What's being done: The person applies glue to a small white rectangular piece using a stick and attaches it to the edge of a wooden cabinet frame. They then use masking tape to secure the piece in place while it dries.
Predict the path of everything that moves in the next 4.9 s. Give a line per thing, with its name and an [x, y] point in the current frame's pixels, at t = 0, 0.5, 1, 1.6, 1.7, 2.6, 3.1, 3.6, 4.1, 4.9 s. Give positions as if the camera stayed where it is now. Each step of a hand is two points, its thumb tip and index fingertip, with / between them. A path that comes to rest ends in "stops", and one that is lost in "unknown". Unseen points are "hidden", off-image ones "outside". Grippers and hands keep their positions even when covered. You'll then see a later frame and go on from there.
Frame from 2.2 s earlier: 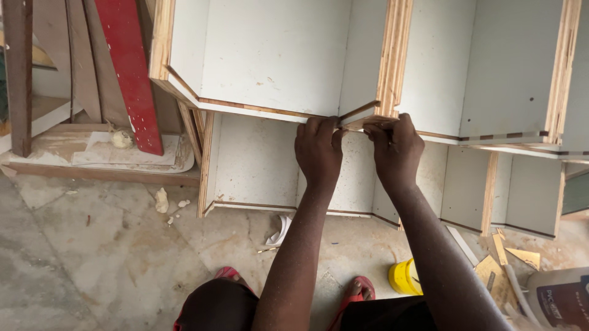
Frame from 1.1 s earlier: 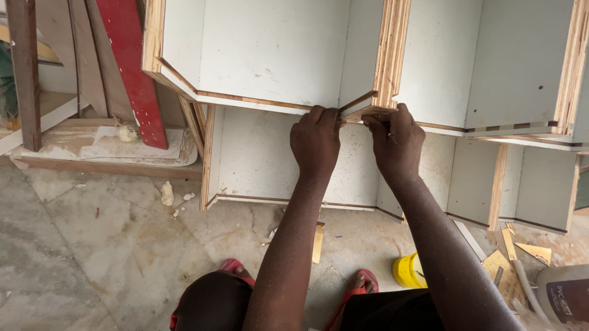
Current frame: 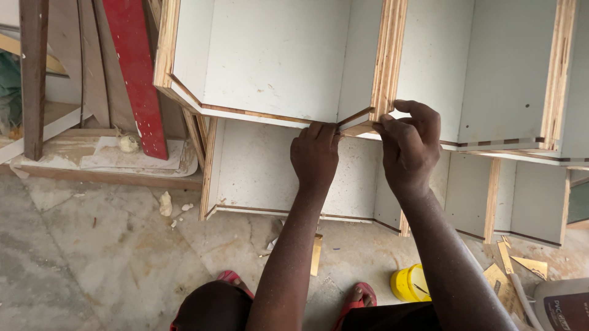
small rectangular laminate strip: [360, 129] [359, 128] [356, 129] [356, 129] [355, 126] [352, 128] [359, 130] [373, 127] [376, 127] [358, 114]
left hand: [341, 134]/[334, 129] [340, 132]/[333, 124] [338, 133]/[330, 127] [335, 136]/[330, 125] [337, 139]/[328, 124] [335, 134]/[329, 124] [353, 133]/[345, 123] [365, 124]/[364, 122] [366, 124]/[368, 124] [346, 116]/[344, 110]
right hand: [376, 117]/[387, 123] [375, 117]/[382, 120] [374, 118]/[382, 123] [374, 117]/[384, 122] [372, 116]/[382, 120] [366, 117]/[375, 116] [365, 125]/[390, 122] [380, 128]/[391, 134] [382, 125]/[395, 133] [371, 114]/[381, 114]

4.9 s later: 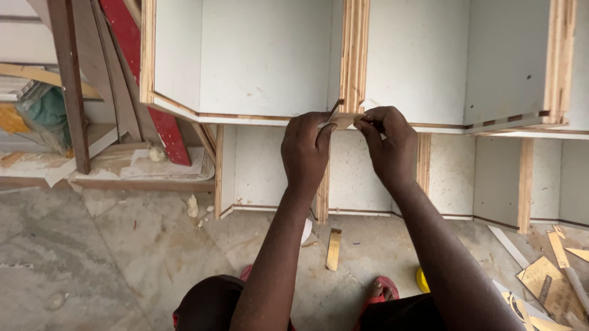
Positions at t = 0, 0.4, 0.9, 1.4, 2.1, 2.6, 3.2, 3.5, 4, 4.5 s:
small rectangular laminate strip: [343, 120] [353, 118] [355, 132] [356, 127] [351, 139] [365, 139] [367, 139] [368, 144] [374, 148] [366, 141]
left hand: [332, 123]/[327, 118] [339, 126]/[328, 122] [332, 140]/[323, 133] [331, 137]/[326, 129] [332, 144]/[327, 136] [354, 130]/[342, 119] [345, 142]/[341, 130] [347, 142]/[341, 128] [359, 131]/[351, 125] [355, 126]/[347, 124]
right hand: [359, 120]/[368, 120] [352, 125]/[358, 125] [349, 142]/[353, 138] [352, 140]/[356, 133] [343, 144]/[358, 132] [358, 132]/[379, 118] [351, 144]/[375, 125] [354, 145]/[375, 126] [371, 131]/[387, 119] [365, 129]/[385, 114]

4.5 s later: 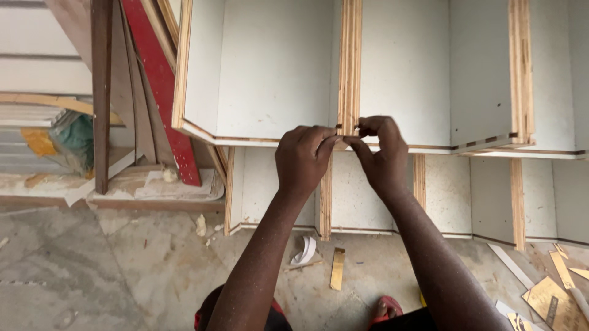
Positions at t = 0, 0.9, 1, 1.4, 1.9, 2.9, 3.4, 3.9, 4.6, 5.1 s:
roll of masking tape: hidden hidden hidden hidden outside outside outside hidden [369, 207] [375, 148]
small rectangular laminate strip: [342, 143] [341, 150] [340, 151] [331, 164] hidden hidden hidden [324, 178] [326, 168] [327, 163]
left hand: [338, 138]/[331, 136] [329, 155]/[323, 149] [328, 156]/[320, 151] [318, 167]/[309, 163] [433, 236]/[415, 220] outside outside [500, 280]/[486, 235] [369, 190]/[366, 146] [332, 169]/[316, 135]
right hand: [347, 141]/[364, 127] [332, 158]/[350, 142] [332, 159]/[348, 144] [326, 167]/[336, 153] [304, 239]/[308, 227] outside outside [558, 247]/[524, 234] [378, 186]/[395, 177] [332, 177]/[347, 149]

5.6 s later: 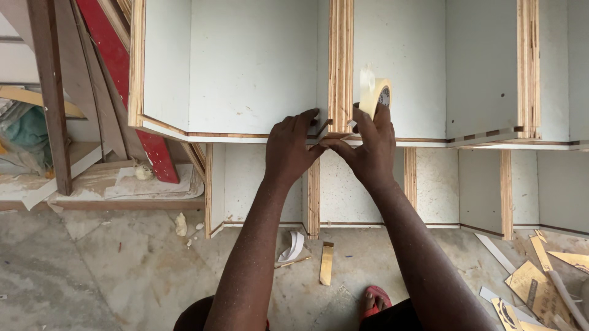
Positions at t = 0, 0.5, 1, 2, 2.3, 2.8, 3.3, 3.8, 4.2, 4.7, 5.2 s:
roll of masking tape: [378, 99] [387, 86] [365, 103] [392, 99] [362, 126] [346, 117] [354, 113] [358, 116] [361, 120] [353, 120] [340, 124]
small rectangular laminate strip: [335, 137] [331, 137] [332, 137] [336, 136] [333, 136] [325, 136] [329, 137] [329, 136] [329, 136] [324, 133] [322, 132]
left hand: [329, 146]/[314, 111] [327, 147]/[310, 115] [322, 146]/[309, 113] [337, 137]/[319, 115] [328, 135]/[315, 120] [322, 132]/[311, 120] [319, 143]/[308, 132] [316, 145]/[309, 126] [314, 145]/[309, 125] [318, 130]/[309, 123] [315, 128]/[307, 127]
right hand: [322, 143]/[350, 112] [325, 141]/[350, 93] [322, 146]/[346, 111] [335, 138]/[353, 95] [325, 139]/[353, 87] [321, 138]/[342, 87] [323, 145]/[346, 117] [324, 145]/[341, 118] [325, 146]/[342, 120] [322, 131]/[344, 87] [319, 133]/[342, 89]

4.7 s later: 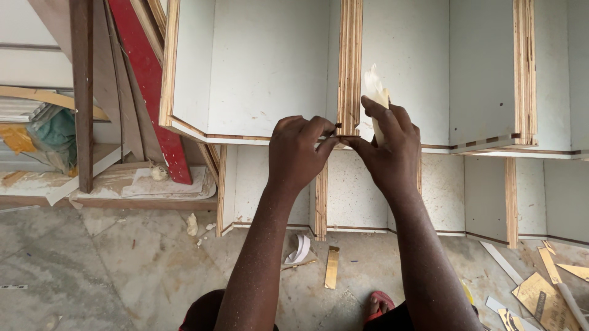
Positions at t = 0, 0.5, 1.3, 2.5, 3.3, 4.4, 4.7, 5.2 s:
roll of masking tape: [381, 116] [378, 118] [391, 148] [397, 180] [415, 165] [434, 137] [422, 140] [421, 142]
torn scrap of masking tape: hidden hidden hidden hidden [354, 141] [379, 163] [378, 161] [382, 167]
left hand: [337, 138]/[328, 131] [334, 136]/[327, 134] [355, 142]/[349, 125] [370, 167]/[366, 161] [345, 146]/[347, 138] [375, 170]/[376, 153] [374, 167]/[370, 164] [383, 173]/[382, 160]
right hand: [341, 139]/[365, 99] [337, 141]/[362, 100] [378, 175]/[412, 121] [374, 178]/[377, 161] [426, 151]/[417, 142] [389, 165]/[395, 161] [382, 165]/[392, 161] [383, 166]/[388, 168]

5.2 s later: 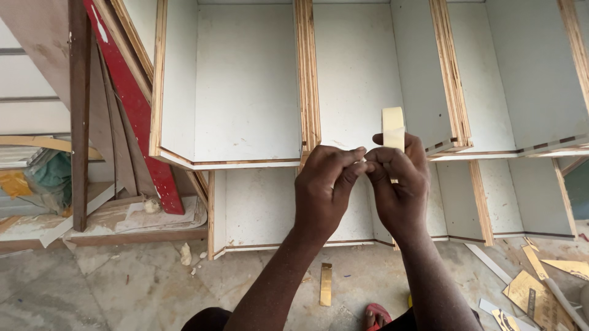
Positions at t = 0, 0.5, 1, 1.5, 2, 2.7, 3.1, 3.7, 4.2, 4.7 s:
roll of masking tape: [393, 136] [394, 141] [403, 137] [371, 139] [343, 166] [386, 158] [387, 152] [389, 141] [388, 133] [382, 126]
torn scrap of masking tape: [363, 160] [308, 146] [270, 136] hidden hidden hidden hidden hidden hidden hidden
left hand: [364, 164]/[362, 153] [281, 135]/[281, 154] [257, 142]/[248, 156] [349, 161]/[343, 132] [323, 156]/[317, 155] [286, 162]/[278, 160] [286, 160]/[279, 159] [283, 159]/[275, 158] [285, 143]/[279, 143] [307, 136]/[304, 134]
right hand: [364, 160]/[369, 162] [381, 153]/[395, 118] [380, 159]/[421, 107] [347, 176]/[377, 118] [336, 196]/[353, 137] [359, 171]/[358, 151] [358, 161]/[363, 155] [354, 152]/[364, 147] [355, 143]/[365, 139] [352, 138]/[362, 133]

